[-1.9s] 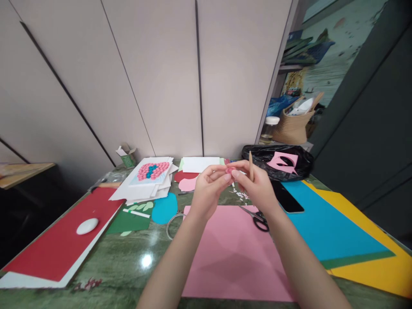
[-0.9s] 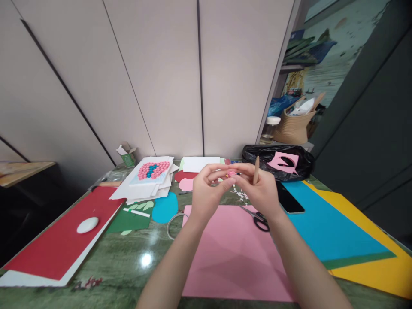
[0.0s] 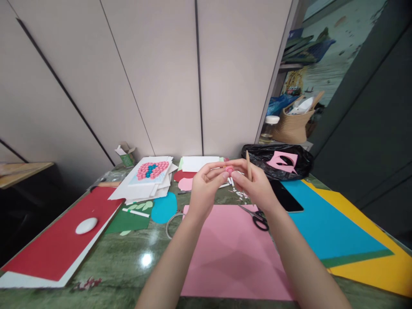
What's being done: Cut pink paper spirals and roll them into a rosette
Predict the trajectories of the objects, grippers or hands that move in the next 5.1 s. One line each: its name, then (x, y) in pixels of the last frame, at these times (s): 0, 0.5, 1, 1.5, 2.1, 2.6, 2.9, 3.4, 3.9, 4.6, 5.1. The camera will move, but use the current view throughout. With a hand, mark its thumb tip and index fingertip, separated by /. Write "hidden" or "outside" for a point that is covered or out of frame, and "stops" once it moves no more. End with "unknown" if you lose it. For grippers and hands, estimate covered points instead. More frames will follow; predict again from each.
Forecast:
right hand: (230, 172)/(225, 167) (228, 172)/(228, 167) (230, 172)/(228, 166) (237, 166)/(227, 163) (230, 171)/(226, 164) (229, 171)/(226, 168) (233, 168)/(229, 161) (233, 168)/(227, 161) (230, 171)/(229, 163) (231, 171)/(228, 162) (228, 173)/(225, 165)

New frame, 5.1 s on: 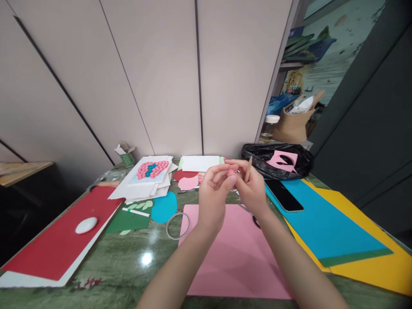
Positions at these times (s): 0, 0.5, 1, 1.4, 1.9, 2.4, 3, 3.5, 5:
pink paper rosette: (232, 171) (233, 170) (234, 168) (231, 167) (228, 167) (216, 173) (204, 178) stops
thin wooden stick: (248, 169) (248, 173) (246, 170) (244, 164) (247, 162) (261, 154) (261, 157) (262, 160) hidden
pink paper circle: (189, 183) (189, 183) (189, 183) (189, 183) (189, 183) (189, 183) (193, 182) (195, 182) (198, 150)
left hand: (236, 175)/(229, 169) (233, 176)/(228, 171) (232, 173)/(228, 168) (227, 170)/(228, 163) (226, 169)/(222, 163) (209, 171)/(208, 170) unknown
right hand: (228, 173)/(225, 165) (230, 173)/(225, 168) (230, 171)/(226, 167) (230, 166)/(227, 168) (237, 161)/(230, 161) (248, 155)/(244, 155) unknown

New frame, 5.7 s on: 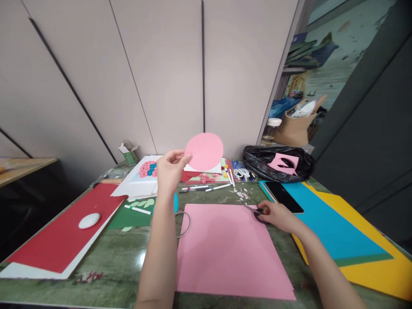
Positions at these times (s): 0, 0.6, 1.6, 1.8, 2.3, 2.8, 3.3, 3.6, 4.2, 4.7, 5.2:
pink paper circle: (204, 151) (227, 165) (220, 187) (219, 187) (224, 193) (224, 194) (223, 194) (223, 193) (222, 193) (227, 196) (225, 195)
black-handled scissors: (257, 212) (256, 197) (243, 218) (240, 219) (243, 214) stops
left hand: (192, 155)/(188, 154) (210, 166)/(208, 164) (209, 198)/(206, 198) (209, 198)/(205, 197) (221, 207)/(210, 192) (222, 208)/(211, 193) (221, 207)/(210, 194) (220, 206)/(211, 195) (217, 205)/(203, 189) (223, 208)/(209, 190) (220, 206)/(208, 189)
right hand: (260, 216)/(258, 210) (255, 200)/(249, 194) (241, 216)/(236, 218) (239, 220)/(234, 222) (241, 215)/(236, 217) (239, 216)/(237, 217) (238, 219)/(236, 215) (238, 220)/(236, 215) (238, 220)/(236, 215) (240, 218)/(243, 219) (238, 216)/(237, 213)

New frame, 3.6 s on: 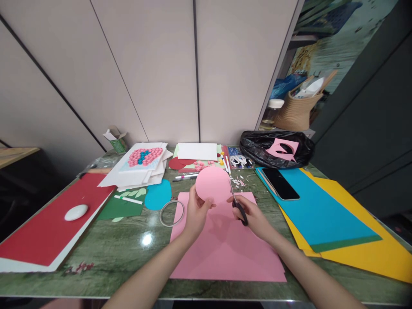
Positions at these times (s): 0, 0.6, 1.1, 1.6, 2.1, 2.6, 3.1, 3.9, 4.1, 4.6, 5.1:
left hand: (213, 196)/(203, 184) (210, 195)/(195, 178) (216, 198)/(202, 179) (213, 196)/(200, 178) (208, 195)/(197, 179) (204, 192)/(196, 178) (204, 193)/(198, 179) (207, 194)/(201, 179) (206, 193)/(201, 178) (203, 192)/(199, 178) (200, 189)/(196, 177)
right hand: (232, 209)/(230, 204) (232, 209)/(230, 204) (234, 208)/(237, 208) (232, 205)/(232, 202) stops

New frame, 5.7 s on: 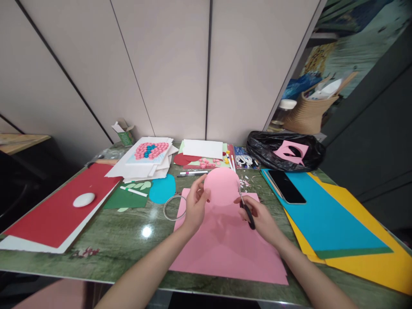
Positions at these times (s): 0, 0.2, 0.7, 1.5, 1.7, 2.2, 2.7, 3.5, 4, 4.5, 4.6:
left hand: (209, 188)/(206, 176) (210, 189)/(208, 177) (209, 188)/(205, 175) (206, 185)/(204, 175) (206, 184)/(203, 175) (206, 184)/(204, 175) (208, 186)/(208, 177) (205, 184)/(204, 176) (202, 182)/(201, 174) (204, 183)/(205, 176) (205, 184)/(206, 177)

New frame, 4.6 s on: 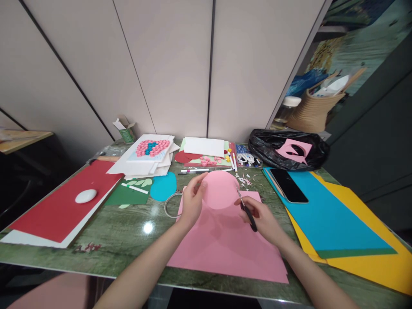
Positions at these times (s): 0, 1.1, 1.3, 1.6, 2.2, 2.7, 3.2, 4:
left hand: (206, 182)/(208, 175) (203, 180)/(206, 172) (205, 180)/(203, 170) (216, 187)/(206, 170) (217, 190)/(211, 172) (216, 188)/(207, 169) (213, 185)/(206, 169) (213, 185)/(208, 170)

